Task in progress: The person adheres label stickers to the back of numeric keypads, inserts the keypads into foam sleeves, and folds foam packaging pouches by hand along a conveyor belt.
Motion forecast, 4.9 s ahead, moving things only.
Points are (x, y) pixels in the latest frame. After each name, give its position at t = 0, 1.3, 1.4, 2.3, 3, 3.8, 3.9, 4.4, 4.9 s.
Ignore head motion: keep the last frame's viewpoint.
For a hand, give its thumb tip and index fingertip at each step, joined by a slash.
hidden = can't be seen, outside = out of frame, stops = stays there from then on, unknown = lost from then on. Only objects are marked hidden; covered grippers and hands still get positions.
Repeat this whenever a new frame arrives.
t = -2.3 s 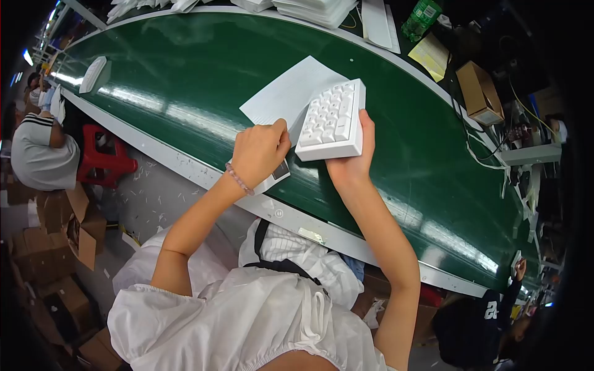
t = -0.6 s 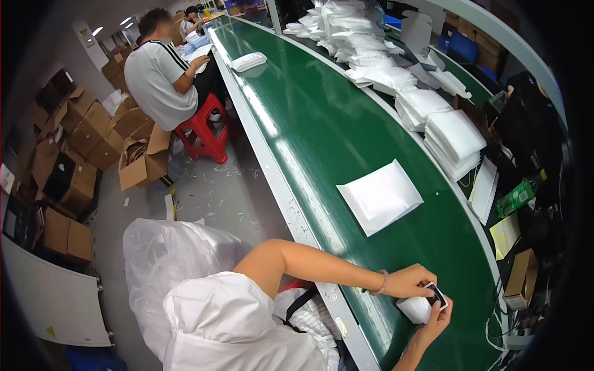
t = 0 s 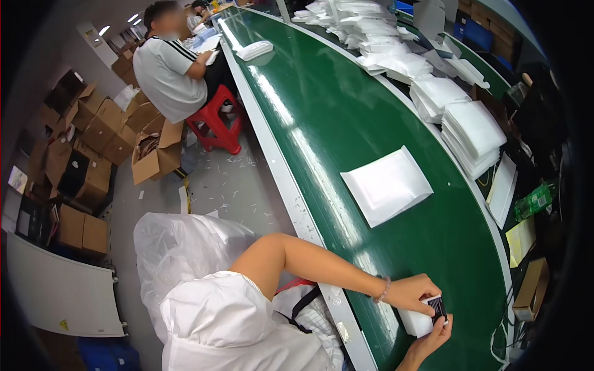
white label backing strip: (419, 319) (421, 310) (421, 311) (412, 321) (412, 317) (426, 308) (430, 309) (415, 314) (442, 320)
black label sticker: (436, 310) (441, 300) (441, 301) (443, 304) (466, 286) (480, 289) (480, 292) (476, 289) (500, 323)
left hand: (432, 311)/(426, 310) (434, 298)/(433, 297) (433, 298)/(433, 296) (427, 307)/(423, 303) (430, 302)/(438, 304) (430, 301)/(440, 292) (432, 306)/(446, 295) (429, 304)/(428, 303) (420, 321)/(424, 317)
right hand: (440, 317)/(434, 322) (435, 312)/(435, 317) (437, 312)/(438, 315) (452, 316)/(452, 312) (443, 314)/(458, 299) (439, 314)/(469, 300) (445, 316)/(470, 302) (442, 315)/(467, 303) (476, 329)/(491, 332)

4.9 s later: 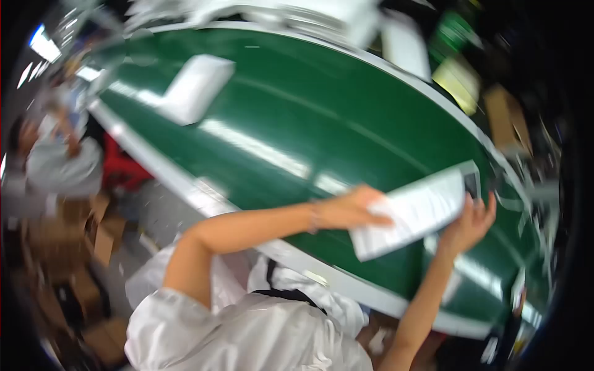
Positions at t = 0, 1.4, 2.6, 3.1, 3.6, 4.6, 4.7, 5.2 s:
white label backing strip: (416, 211) (379, 226) (367, 243) (367, 246) (369, 248) (378, 238) (379, 242) (374, 243)
black label sticker: (492, 178) (446, 169) (418, 173) (417, 174) (419, 178) (546, 253) (537, 265) (515, 236)
white numeric keypad: (518, 288) (518, 288) (518, 288) (518, 288) (518, 288) (518, 288) (508, 283) (479, 258)
left hand: (385, 228)/(388, 220) (385, 214)/(383, 215) (381, 222)/(370, 221) (382, 223)/(370, 222) (385, 225)/(374, 225) (382, 221)/(385, 211) (384, 224)/(389, 212) (386, 217)/(383, 217)
right hand: (467, 199)/(487, 192) (411, 213)/(439, 188) (392, 220)/(416, 193) (392, 220)/(415, 195) (396, 222)/(418, 199) (515, 268)/(536, 261) (508, 274)/(530, 267) (487, 235)/(516, 226)

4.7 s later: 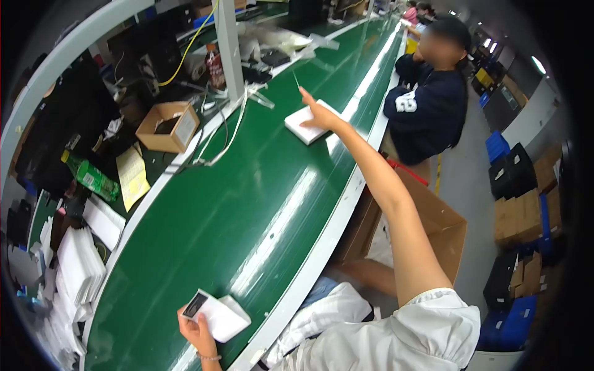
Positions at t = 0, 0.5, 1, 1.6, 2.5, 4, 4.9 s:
white label backing strip: (217, 315) (213, 324) (197, 340) (204, 332) (203, 323) (196, 317) (211, 344)
black label sticker: (296, 80) (236, 148) (166, 254) (206, 282) (211, 283) (209, 284) hidden
white numeric keypad: (311, 122) (255, 197) (193, 289) (204, 283) (211, 279) (206, 283) (215, 225)
left hand: (199, 313)/(193, 307) (193, 314)/(193, 314) (177, 313)/(186, 320) (211, 308)/(183, 295) (219, 309)/(184, 296) (215, 296)/(176, 282) (199, 310)/(187, 302)
right hand: (303, 123)/(296, 91) (241, 181)/(232, 144) (186, 261)/(175, 251) (205, 273)/(205, 270) (210, 275)/(209, 271) (208, 261)/(205, 256) (212, 220)/(196, 201)

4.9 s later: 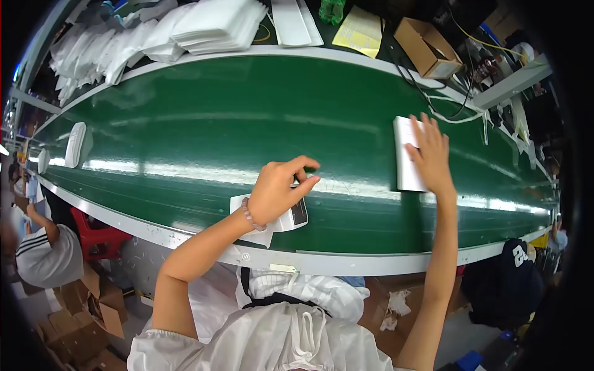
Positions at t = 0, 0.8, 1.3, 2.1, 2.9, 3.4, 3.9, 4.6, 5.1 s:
white label backing strip: (275, 218) (217, 49) (219, 44) (262, 238) (245, 236) (245, 232) (228, 223) (229, 243) (202, 215)
white numeric keypad: (411, 154) (414, 153) (416, 153) (383, 184) (280, 160) (277, 156) (254, 155) (226, 138) (235, 144)
white foam sleeve: hidden (230, 6) outside (279, 151) (221, 152) (222, 148) (218, 135) (240, 147) (226, 142)
left hand: (314, 184)/(313, 164) (215, 22)/(212, 25) (207, 12)/(205, 12) (274, 191)/(265, 199) (246, 195)/(242, 199) (238, 192)/(236, 194) (215, 192)/(218, 165) (305, 231)/(299, 205) (203, 182)/(213, 173)

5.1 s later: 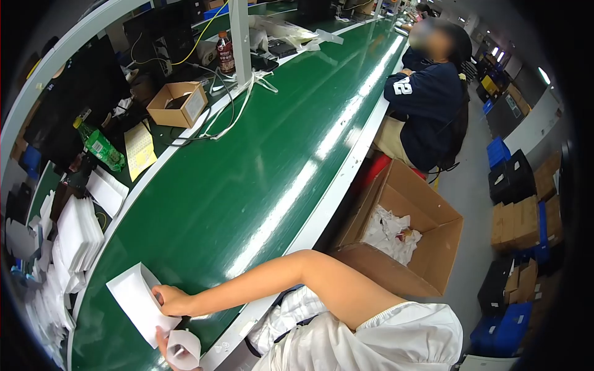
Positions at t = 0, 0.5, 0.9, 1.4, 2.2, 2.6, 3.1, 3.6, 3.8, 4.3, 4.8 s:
white label backing strip: (184, 349) (203, 311) (204, 280) (199, 270) (204, 272) (204, 273) (201, 271) (204, 272) (204, 272) (202, 272) (197, 272)
white foam sleeve: (142, 302) (112, 343) stops
left hand: (161, 332)/(162, 323) (177, 294)/(170, 287) (180, 267)/(171, 261) (183, 270)/(169, 261) (185, 269)/(178, 262) (188, 270)/(183, 267) (193, 275)/(186, 272) (192, 272)/(187, 271) stops
right hand: (167, 314)/(154, 300) (167, 281)/(174, 284) (187, 271)/(185, 266) (192, 262)/(180, 254) (193, 261)/(179, 252) (194, 263)/(178, 253) (192, 264)/(174, 254) stops

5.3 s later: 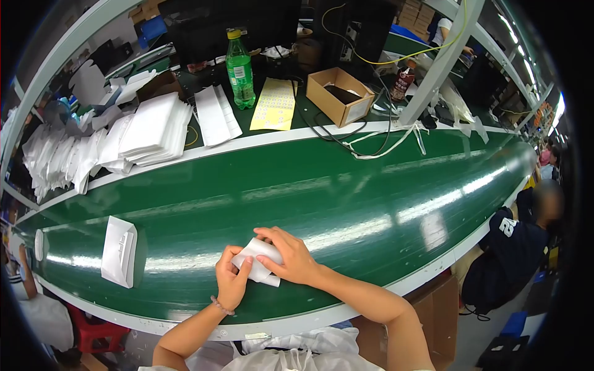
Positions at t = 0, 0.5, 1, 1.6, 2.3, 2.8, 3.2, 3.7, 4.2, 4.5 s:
white label backing strip: (259, 262) (261, 255) (257, 257) (266, 258) (267, 267) (266, 273) (269, 275) stops
left hand: (251, 260)/(248, 255) (248, 259)/(245, 251) (247, 259)/(238, 242) (253, 262)/(245, 239) (263, 269)/(255, 251) (261, 270)/(257, 258) (262, 272)/(260, 261) (269, 276)/(268, 266) stops
right hand: (262, 256)/(258, 232) (264, 258)/(263, 229) (264, 257)/(264, 228) (346, 122)/(349, 99) (280, 256)/(273, 215) (277, 276)/(273, 238) (283, 270)/(278, 234) (283, 276)/(273, 248) (284, 270)/(276, 245) (283, 270)/(272, 248)

